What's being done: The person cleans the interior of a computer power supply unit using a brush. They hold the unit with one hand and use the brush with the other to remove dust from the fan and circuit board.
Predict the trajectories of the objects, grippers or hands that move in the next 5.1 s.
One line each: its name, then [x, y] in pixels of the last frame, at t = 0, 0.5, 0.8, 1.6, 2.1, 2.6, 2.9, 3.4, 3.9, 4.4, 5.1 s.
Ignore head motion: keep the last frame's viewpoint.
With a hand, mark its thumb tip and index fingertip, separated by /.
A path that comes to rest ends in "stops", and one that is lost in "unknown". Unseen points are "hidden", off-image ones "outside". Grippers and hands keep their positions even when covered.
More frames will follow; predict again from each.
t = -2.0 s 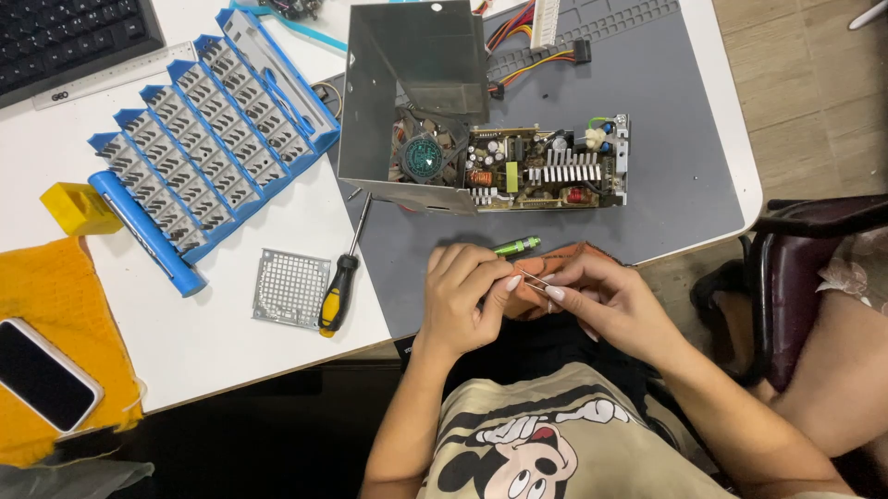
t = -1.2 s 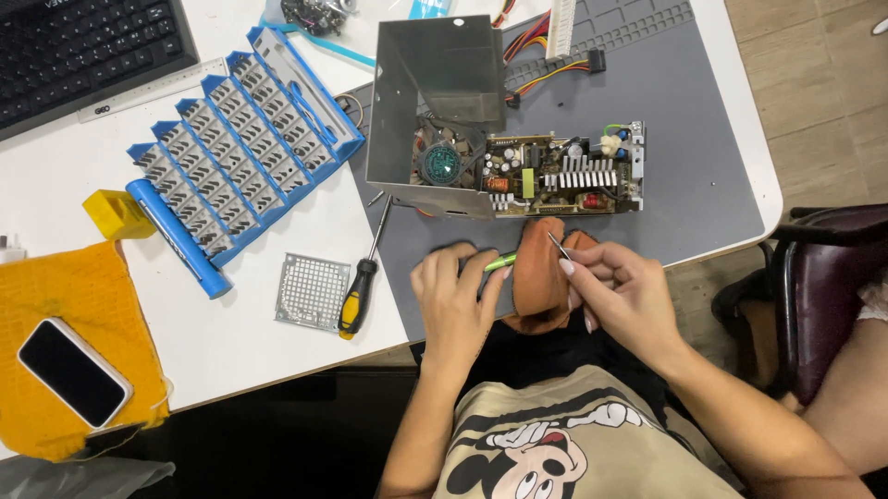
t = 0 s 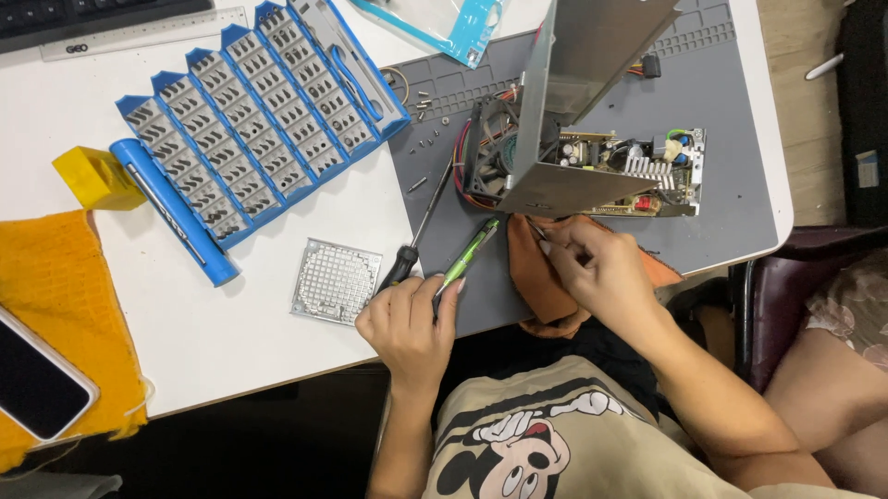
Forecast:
rust-orange cloth: [548, 277] [548, 282] [550, 281] [548, 278] [567, 281] [581, 290] [581, 289] [580, 287] [569, 279] [568, 279] [556, 280]
metal tweezers: [544, 240] [550, 237] [558, 231] [563, 259] [602, 269] [581, 264] [597, 273] [599, 267] [600, 237] [604, 240] [577, 229]
green precision screwdriver: [466, 258] [468, 257] [468, 258] [468, 260] [486, 239] stops
left hand: [457, 278]/[440, 281] [451, 275]/[440, 283] [447, 279]/[441, 284] [449, 279]/[446, 285] [531, 274]/[513, 259] [563, 263]/[559, 250] [565, 269]/[562, 264] [561, 282]/[570, 261] [516, 264]/[525, 255] stops
right hand: [560, 248]/[555, 245] [565, 250]/[559, 246] [571, 243]/[564, 238] [571, 265]/[564, 259] [603, 282]/[599, 258] [593, 270]/[583, 264] [606, 267]/[593, 265] [605, 280]/[596, 267] [599, 247]/[594, 231] [608, 256]/[610, 240] [576, 241]/[578, 233]

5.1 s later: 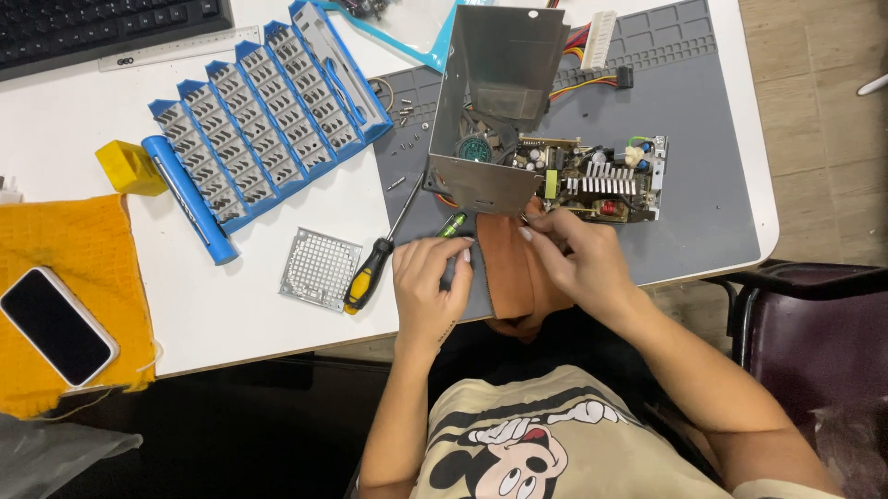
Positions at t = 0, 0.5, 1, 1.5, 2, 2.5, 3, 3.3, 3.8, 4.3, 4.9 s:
rust-orange cloth: [516, 274] [506, 277] [517, 276] [525, 275] [549, 273] [563, 271] [572, 277] [584, 278] [609, 280] [613, 283] [789, 283]
metal tweezers: [533, 225] [511, 232] [535, 235] [550, 231] [590, 238] [614, 246] [633, 241] [642, 250] [665, 225] [662, 224] [873, 305]
left hand: [462, 250]/[471, 244] [466, 251]/[474, 245] [464, 248]/[473, 244] [466, 246]/[475, 242] [468, 243]/[479, 239] [470, 245]/[480, 240] [474, 246]/[485, 243] [471, 249]/[482, 247] [472, 249]/[468, 234] [545, 208]/[424, 181] [489, 177]/[469, 132]
right hand: [532, 236]/[534, 228] [517, 244]/[518, 243] [547, 247]/[546, 248] [561, 237]/[560, 240] [593, 252]/[592, 246] [617, 257]/[617, 251] [639, 255]/[643, 251] [649, 268]/[653, 263] [662, 234]/[662, 230] [660, 240]/[661, 234] [884, 304]/[886, 317]

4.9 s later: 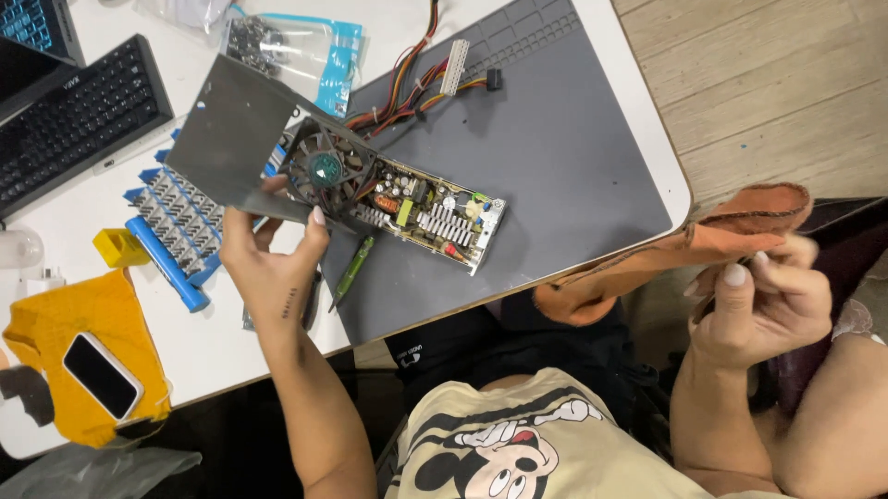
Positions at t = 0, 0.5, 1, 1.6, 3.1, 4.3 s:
open computer power supply unit: [358, 177] [357, 178] [356, 182] [356, 182] [349, 190] [340, 192]
rust-orange cloth: [673, 252] [517, 280] [496, 283] [505, 279] [497, 304] [592, 260]
metal tweezers: [735, 266] [524, 277] [503, 266] [517, 259] [515, 277] hidden
left hand: [311, 214]/[281, 182] [310, 194]/[275, 157] [406, 269]/[387, 258] [426, 287]/[409, 270] [414, 293]/[402, 300] [382, 296]/[376, 300]
right hand: [740, 265]/[756, 277] [522, 282]/[527, 285] [506, 273]/[504, 270] [509, 265]/[514, 257] [511, 282]/[515, 279] [647, 187]/[641, 158]

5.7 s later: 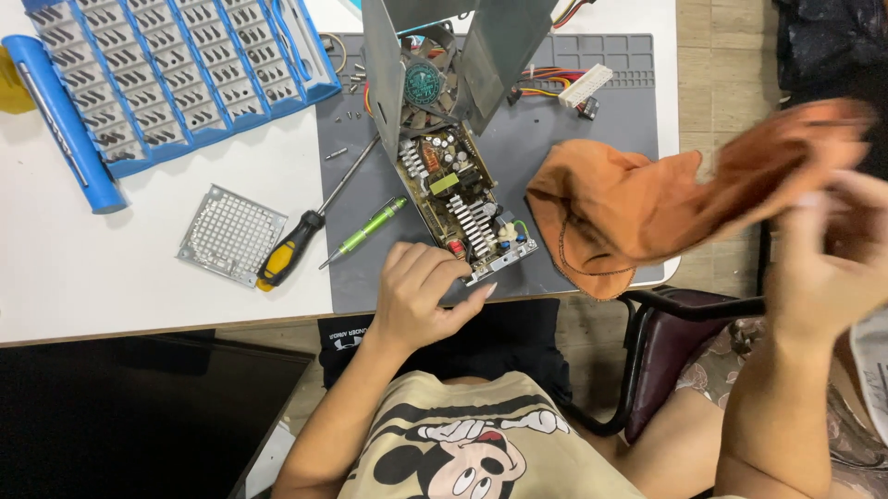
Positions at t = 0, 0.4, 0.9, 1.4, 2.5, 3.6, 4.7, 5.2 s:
rust-orange cloth: [659, 201] [612, 220] [593, 215] [619, 223] [604, 212] [600, 205] [594, 193] [586, 197]
metal tweezers: hidden [694, 202] [618, 210] [588, 294] [582, 301] [578, 286] [560, 216] [561, 217]
left hand: [490, 280]/[466, 278] [452, 294]/[432, 290] [449, 298]/[414, 289] [575, 313]/[598, 296] [563, 299]/[576, 293] [570, 290]/[573, 289] [552, 282]/[570, 269] [560, 285]/[577, 265]
right hand: [761, 195]/[768, 180] [693, 204]/[698, 194] [624, 220]/[619, 211] [596, 312]/[584, 297] [593, 316]/[589, 303] [595, 319]/[587, 283] [584, 255]/[587, 238] [706, 330]/[733, 286]

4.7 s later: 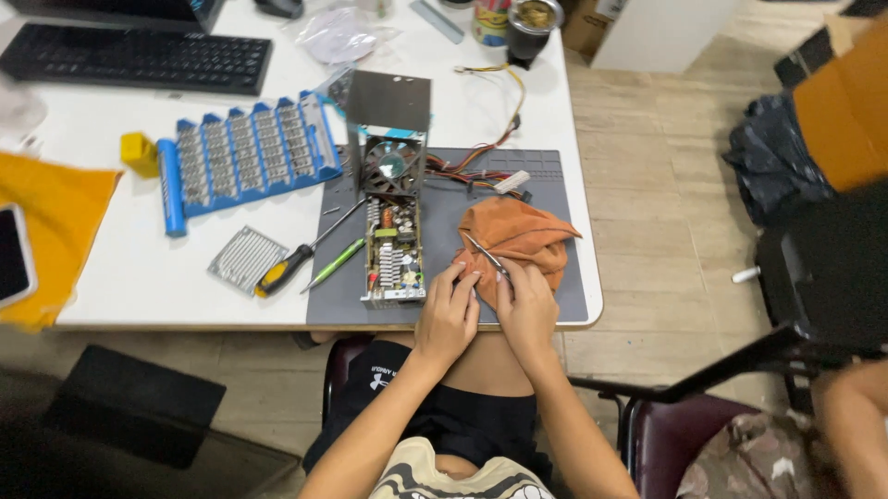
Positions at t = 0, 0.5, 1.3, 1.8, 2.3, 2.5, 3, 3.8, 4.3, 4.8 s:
open computer power supply unit: [393, 197] [393, 197] [393, 197] [393, 197] [393, 197] [395, 196] [406, 201] [414, 202] stops
long black paintbrush: hidden outside [594, 326] [468, 279] [406, 218] [382, 195] [327, 140] [327, 88] [442, 122] [400, 174]
left hand: [469, 290]/[478, 275] [476, 294]/[484, 274] [477, 331]/[465, 287] [409, 317]/[402, 305] [326, 193]/[305, 157] [321, 151]/[313, 115] [331, 158]/[343, 120] [338, 165]/[340, 122] [336, 167]/[341, 124] [349, 177]/[337, 120]
right hand: [500, 278]/[501, 264] [583, 318]/[607, 290] [581, 307]/[565, 326] [451, 303]/[448, 313] [419, 225]/[428, 220] [409, 214]/[413, 205] [371, 170]/[379, 146] [361, 107]/[375, 107] [466, 126]/[484, 136] [426, 184]/[437, 178]

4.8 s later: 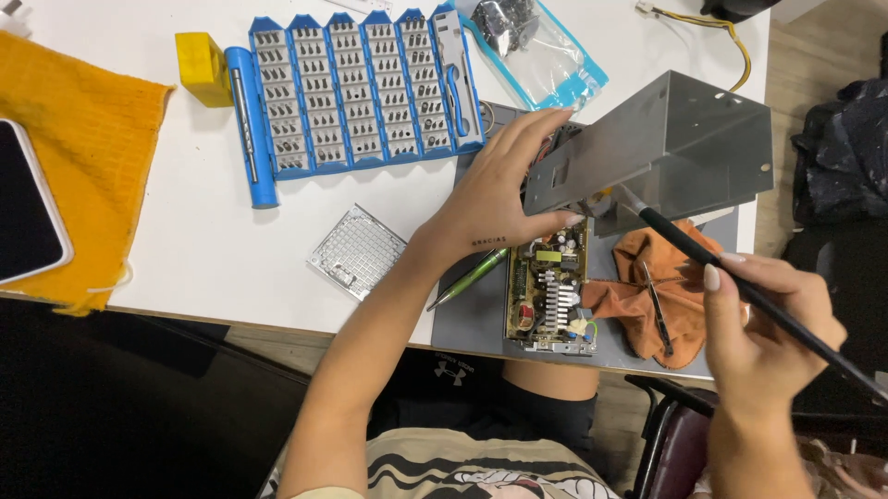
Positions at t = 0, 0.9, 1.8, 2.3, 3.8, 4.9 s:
open computer power supply unit: [580, 215] [560, 216] [556, 220] [566, 225] stops
long black paintbrush: [756, 298] [765, 367] [705, 366] [701, 392] [727, 370] [673, 366]
left hand: [581, 217]/[573, 115] [569, 224]/[585, 121] [568, 228]/[589, 125] [597, 219]/[604, 126] stops
right hand: [716, 271]/[737, 268] [721, 293]/[697, 308] [668, 310]/[670, 307] [654, 323]/[655, 322] [714, 323]/[685, 340] [661, 329]/[648, 334]

